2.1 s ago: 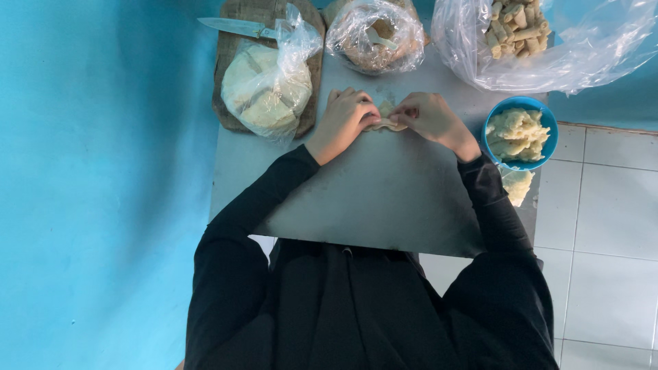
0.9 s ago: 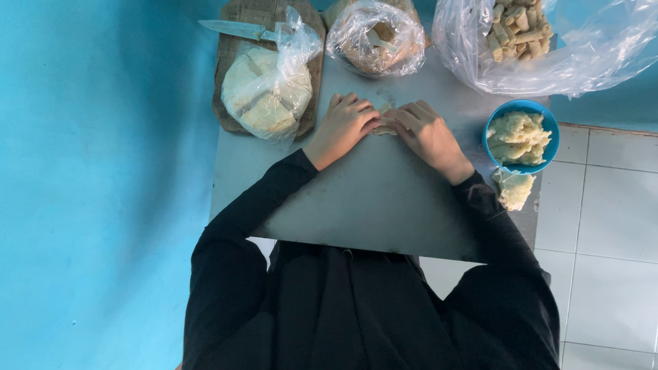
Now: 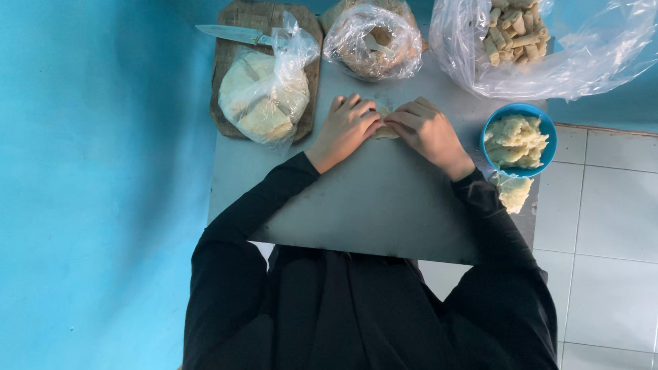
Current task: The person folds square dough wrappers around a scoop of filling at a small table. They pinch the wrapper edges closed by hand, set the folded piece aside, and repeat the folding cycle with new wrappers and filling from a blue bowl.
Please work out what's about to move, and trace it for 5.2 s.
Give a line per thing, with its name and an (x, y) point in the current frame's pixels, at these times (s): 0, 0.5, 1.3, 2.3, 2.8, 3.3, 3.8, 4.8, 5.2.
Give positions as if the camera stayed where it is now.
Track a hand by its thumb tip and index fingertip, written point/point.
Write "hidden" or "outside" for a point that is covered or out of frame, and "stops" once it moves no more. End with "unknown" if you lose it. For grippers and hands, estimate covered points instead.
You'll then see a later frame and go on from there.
small filled dough wrapper roll: (383, 119) (383, 115) (382, 109) (407, 116) (520, 7) hidden hidden hidden hidden
white plastic spoon: (375, 45) (375, 45) (375, 45) (375, 45) (375, 45) (382, 45) (387, 44) (397, 42) (416, 74)
left hand: (379, 126)/(376, 120) (379, 123)/(376, 115) (370, 140)/(370, 125) (364, 137)/(363, 130) (363, 137)/(367, 128) (366, 137)/(368, 129) stops
right hand: (391, 128)/(392, 119) (391, 130)/(385, 118) (398, 123)/(387, 100) (400, 114)/(401, 100) (511, 23)/(529, 4) (387, 64)/(396, 52) (374, 46)/(375, 35) (428, 38)/(416, 38) (455, 78)/(440, 76)

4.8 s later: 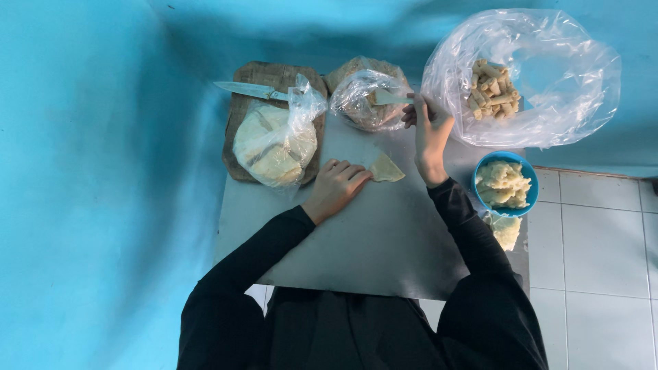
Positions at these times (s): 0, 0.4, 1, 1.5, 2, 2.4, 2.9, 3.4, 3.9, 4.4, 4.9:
white plastic spoon: (392, 99) (410, 126) (406, 166) (399, 169) (396, 175) (402, 173) (401, 162) (382, 101) (373, 103) stops
left hand: (364, 181)/(369, 174) (368, 178)/(369, 173) (369, 172)/(368, 169) (369, 170)/(369, 167) (369, 175)/(370, 171) (370, 176)/(367, 173) (365, 176)/(368, 171) (370, 178)/(375, 170) (374, 175)/(379, 165) (369, 186)/(375, 176) (367, 186)/(376, 175)
right hand: (418, 96)/(407, 95) (444, 129)/(430, 127) (438, 167)/(426, 165) (419, 179)/(415, 174) (410, 198)/(409, 190) (432, 173)/(422, 170) (441, 161)/(428, 159) (399, 105)/(399, 95) (403, 181)/(404, 171) (401, 180)/(398, 171) (388, 179)/(387, 172)

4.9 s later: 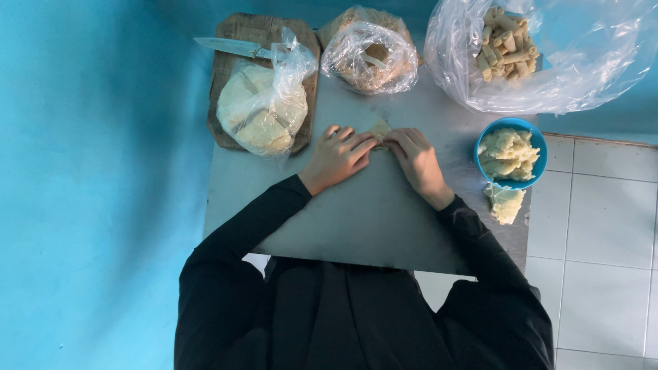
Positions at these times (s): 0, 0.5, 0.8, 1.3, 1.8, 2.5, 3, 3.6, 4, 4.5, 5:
triangular dough wrapper: (379, 135) (381, 134) (380, 133) (381, 131) (380, 133) (380, 130) (379, 128) (378, 126) (378, 122) (379, 119) (378, 112)
left hand: (366, 152)/(375, 140) (364, 155)/(374, 141) (367, 154)/(373, 141) (377, 145)/(375, 137) (374, 137)/(371, 133) (371, 138)/(370, 131) (371, 129)/(362, 126) (373, 133)/(369, 125) (373, 128)/(370, 120) (375, 125)/(375, 113) (372, 124)/(373, 98)
right hand: (388, 145)/(387, 137) (388, 147)/(385, 137) (385, 157)/(383, 141) (388, 143)/(387, 133) (389, 140)/(388, 133) (388, 136)/(388, 128) (388, 127)/(388, 119) (384, 132)/(384, 122) (385, 129)/(386, 120) (387, 124)/(386, 114) (392, 125)/(382, 109)

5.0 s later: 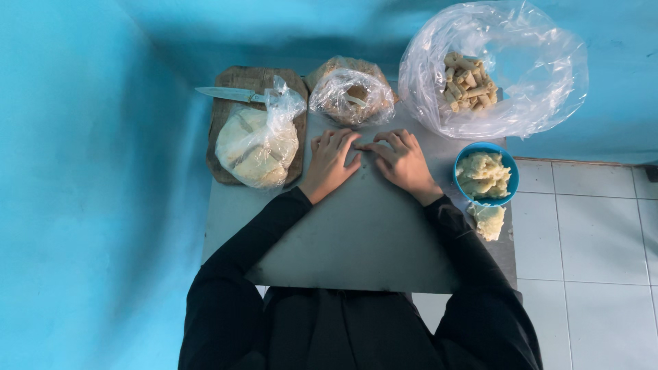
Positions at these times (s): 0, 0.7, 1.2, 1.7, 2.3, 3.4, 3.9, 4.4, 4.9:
triangular dough wrapper: (364, 147) (369, 145) (474, 87) hidden hidden hidden hidden hidden hidden
clear plastic bag of cut wrappers: (257, 144) (257, 144) (257, 144) (257, 144) (262, 142) (249, 149) (247, 153) (272, 148) (273, 151)
left hand: (359, 157)/(358, 135) (355, 150)/(358, 136) (356, 149)/(361, 138) (362, 156)/(366, 146) (245, 113)/(222, 88) (296, 162)/(252, 155) (259, 158)/(271, 168) (351, 195)/(349, 197) (356, 201)/(351, 199)
right hand: (378, 158)/(367, 143) (376, 151)/(381, 147) (469, 77)/(469, 76) (388, 105)/(389, 95) (293, 105)/(283, 96) (290, 119)/(280, 116) (283, 144)/(277, 136) (315, 150)/(305, 134) (313, 166)/(300, 140)

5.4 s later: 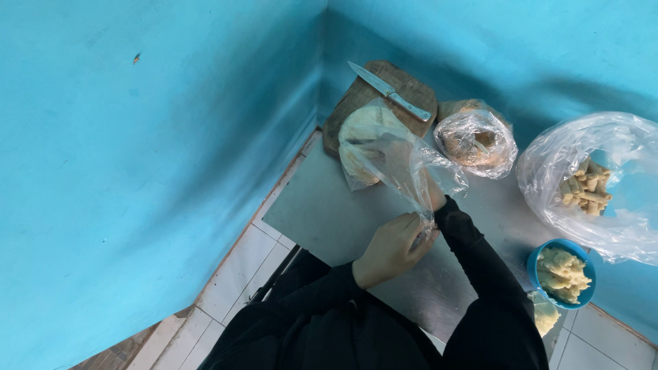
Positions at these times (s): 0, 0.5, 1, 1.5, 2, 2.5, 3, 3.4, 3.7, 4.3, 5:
clear plastic bag of cut wrappers: (377, 149) (379, 145) (381, 144) (377, 144) (373, 144) (374, 144) (377, 140) (377, 135) (377, 138) (372, 142) (370, 144)
stack of dough wrappers: hidden (393, 140) (506, 179) hidden hidden hidden (426, 153) (500, 180) (475, 173) (430, 161) (402, 151)
left hand: (435, 235)/(429, 229) (438, 243)/(429, 211) (416, 206)/(379, 173) (377, 192)/(341, 169) (380, 190)/(343, 165) (382, 190)/(347, 164) (403, 187)/(361, 137) (405, 124)/(402, 111) (410, 131)/(414, 123) (392, 155)/(396, 132) (384, 140)/(387, 110)
right hand: (403, 171)/(398, 148) (401, 146)/(407, 131) (521, 183)/(530, 166) (421, 165)/(417, 154) (378, 153)/(369, 144) (368, 146)/(372, 137) (427, 139)/(432, 141) (483, 171)/(484, 150) (432, 159)/(401, 133) (405, 135)/(412, 154) (390, 158)/(392, 129)

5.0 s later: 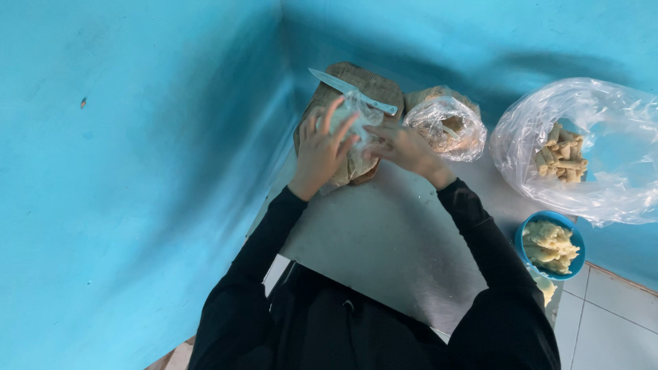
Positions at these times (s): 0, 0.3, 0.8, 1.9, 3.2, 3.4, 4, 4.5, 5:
clear plastic bag of cut wrappers: (344, 145) (343, 142) (345, 136) stops
stack of dough wrappers: (378, 147) (382, 141) (388, 131) (449, 181) (485, 164) (486, 167) (488, 175) (481, 171) (483, 187)
left hand: (357, 139)/(354, 110) (348, 142)/(348, 131) (355, 110)/(355, 103) (431, 181)/(442, 177) (452, 145)/(480, 156) (454, 157)/(481, 168) (483, 189)/(490, 182) (470, 166)/(484, 175) (469, 177)/(484, 184)
right hand: (367, 156)/(365, 126) (364, 148)/(364, 129) (357, 119)/(361, 104) (465, 174)/(458, 146) (489, 194)/(510, 182) (471, 199)/(488, 186) (503, 190)/(510, 185) (486, 179)/(498, 169) (554, 168)/(541, 161)

